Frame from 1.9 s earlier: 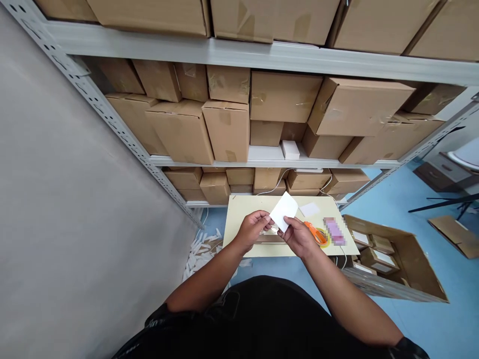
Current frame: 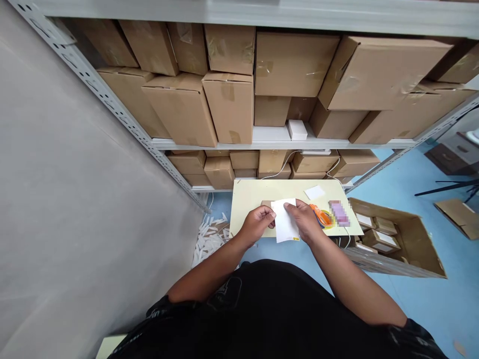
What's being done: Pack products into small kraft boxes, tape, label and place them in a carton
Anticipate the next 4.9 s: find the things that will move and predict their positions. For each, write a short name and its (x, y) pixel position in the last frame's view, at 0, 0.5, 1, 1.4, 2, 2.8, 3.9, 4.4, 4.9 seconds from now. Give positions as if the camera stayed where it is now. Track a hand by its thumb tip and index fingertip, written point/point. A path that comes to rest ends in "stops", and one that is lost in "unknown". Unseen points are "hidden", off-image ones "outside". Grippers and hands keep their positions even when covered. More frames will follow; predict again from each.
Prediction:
white adhesive label: (285, 220) (284, 228) (286, 234) (280, 235) (273, 227) (276, 226) (270, 212) (271, 205) (275, 218)
left hand: (276, 212)/(273, 217) (271, 214)/(270, 219) (274, 218)/(272, 221) (275, 216)/(273, 221) (274, 220)/(273, 223) (276, 221)/(273, 224) (223, 235)/(221, 238) (196, 254)/(192, 256) (254, 216)/(257, 212)
right hand: (284, 204)/(284, 207) (279, 213)/(278, 215) (278, 217)/(279, 220) (275, 216)/(275, 211) (275, 219)/(275, 225) (276, 227)/(272, 221) (287, 207)/(287, 211) (286, 208)/(288, 210) (288, 218)/(286, 221)

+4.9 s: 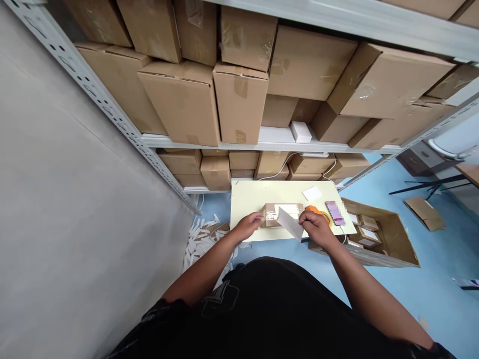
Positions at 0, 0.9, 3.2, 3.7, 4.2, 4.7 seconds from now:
white adhesive label: (290, 223) (284, 210) (420, 200) (417, 209) hidden hidden
small taped kraft box: (281, 214) (283, 213) (416, 202) (416, 210) hidden hidden
left hand: (265, 221)/(265, 217) (276, 209)/(272, 213) unknown
right hand: (303, 223)/(301, 226) (294, 207)/(291, 207) (448, 208)/(432, 206) unknown

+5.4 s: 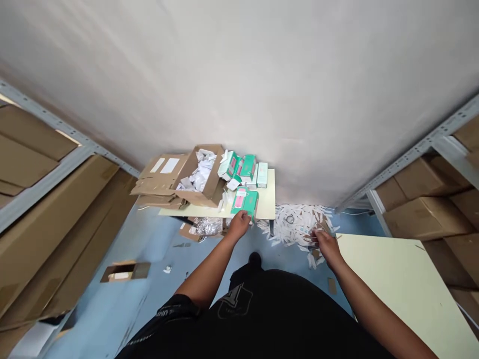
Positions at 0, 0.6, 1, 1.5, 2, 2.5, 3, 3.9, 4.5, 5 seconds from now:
green product box: (251, 203) (251, 203) (246, 203) (249, 187) (286, 189) (430, 276) outside outside outside outside
left hand: (250, 216)/(249, 213) (234, 212)/(230, 205) (239, 205)/(238, 203) (238, 194)/(238, 192) (285, 201)/(289, 200) (384, 274)/(395, 264) (450, 312)/(458, 292) (434, 313)/(442, 319) (433, 311)/(445, 328) (424, 307)/(444, 320)
right hand: (315, 230)/(311, 233) (254, 212)/(257, 216) (248, 209)/(253, 210) (256, 195)/(257, 199) (295, 201)/(290, 204) (405, 264)/(406, 262) (414, 303)/(436, 307) (404, 306)/(426, 324) (423, 312)/(437, 324) (438, 328)/(445, 328)

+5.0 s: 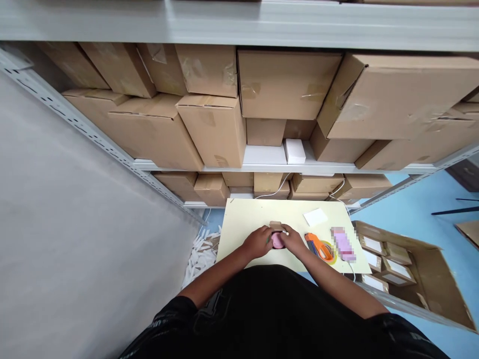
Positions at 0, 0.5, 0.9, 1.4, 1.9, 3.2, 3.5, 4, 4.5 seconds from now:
green product box: (278, 237) (303, 241) (314, 240) (288, 241) stops
pink bottle: (277, 240) (278, 236) (279, 230) (260, 221) (269, 218) (277, 216) (275, 209) (278, 212) (278, 216)
left hand: (272, 241)/(277, 232) (278, 244)/(274, 232) (281, 240)/(277, 225) (237, 217)/(240, 215) (243, 220)/(251, 214) (266, 224)/(285, 228) (278, 233)/(266, 211) (265, 223)/(273, 217) (270, 230)/(278, 223)
right hand: (281, 234)/(280, 225) (281, 247)/(280, 227) (280, 246)/(279, 226) (278, 239)/(282, 218) (288, 226)/(291, 219) (286, 199)/(277, 198) (280, 198)/(282, 190) (283, 201)/(280, 199) (284, 206)/(275, 206)

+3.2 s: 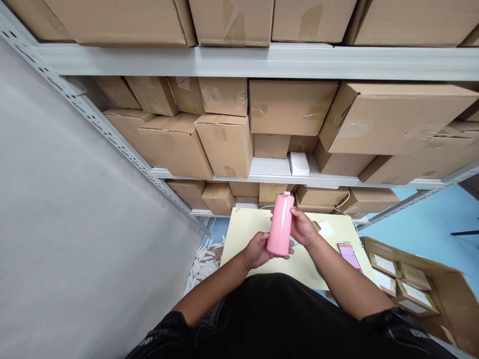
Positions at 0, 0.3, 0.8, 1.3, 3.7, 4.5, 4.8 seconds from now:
pink bottle: (281, 224) (278, 217) (281, 221) (281, 225) (266, 217) (274, 221) (275, 222)
left hand: (269, 232)/(288, 236) (281, 241)/(270, 220) (269, 231)/(277, 226) (273, 238)/(281, 232) (267, 234)/(269, 218) (271, 237)/(272, 221) (272, 236)/(273, 223)

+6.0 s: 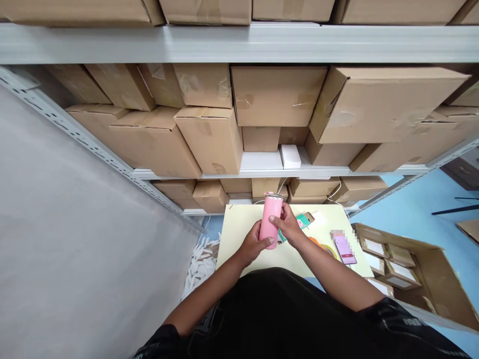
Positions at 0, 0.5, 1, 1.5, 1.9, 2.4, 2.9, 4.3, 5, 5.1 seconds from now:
green product box: (298, 223) (298, 223) (298, 223) (303, 216) (298, 218) (281, 231) (284, 229) (290, 232) (275, 223) (276, 221)
pink bottle: (271, 220) (270, 224) (291, 223) (334, 231) (333, 220) (300, 216) (296, 216) (288, 231) hidden hidden
left hand: (274, 239)/(271, 221) (272, 240)/(268, 221) (275, 231)/(274, 222) (297, 232)/(292, 215) (290, 233)/(288, 218) (275, 243)/(279, 224) (283, 237)/(285, 233) (278, 238)/(283, 236) (273, 235)/(268, 221) (274, 232)/(271, 218)
right hand: (272, 216)/(275, 207) (268, 226)/(273, 209) (290, 224)/(298, 210) (329, 233)/(341, 212) (331, 221)/(343, 208) (301, 217)/(314, 204) (295, 221)/(310, 207) (305, 227)/(300, 218) (281, 227)/(278, 218) (280, 227)/(279, 216)

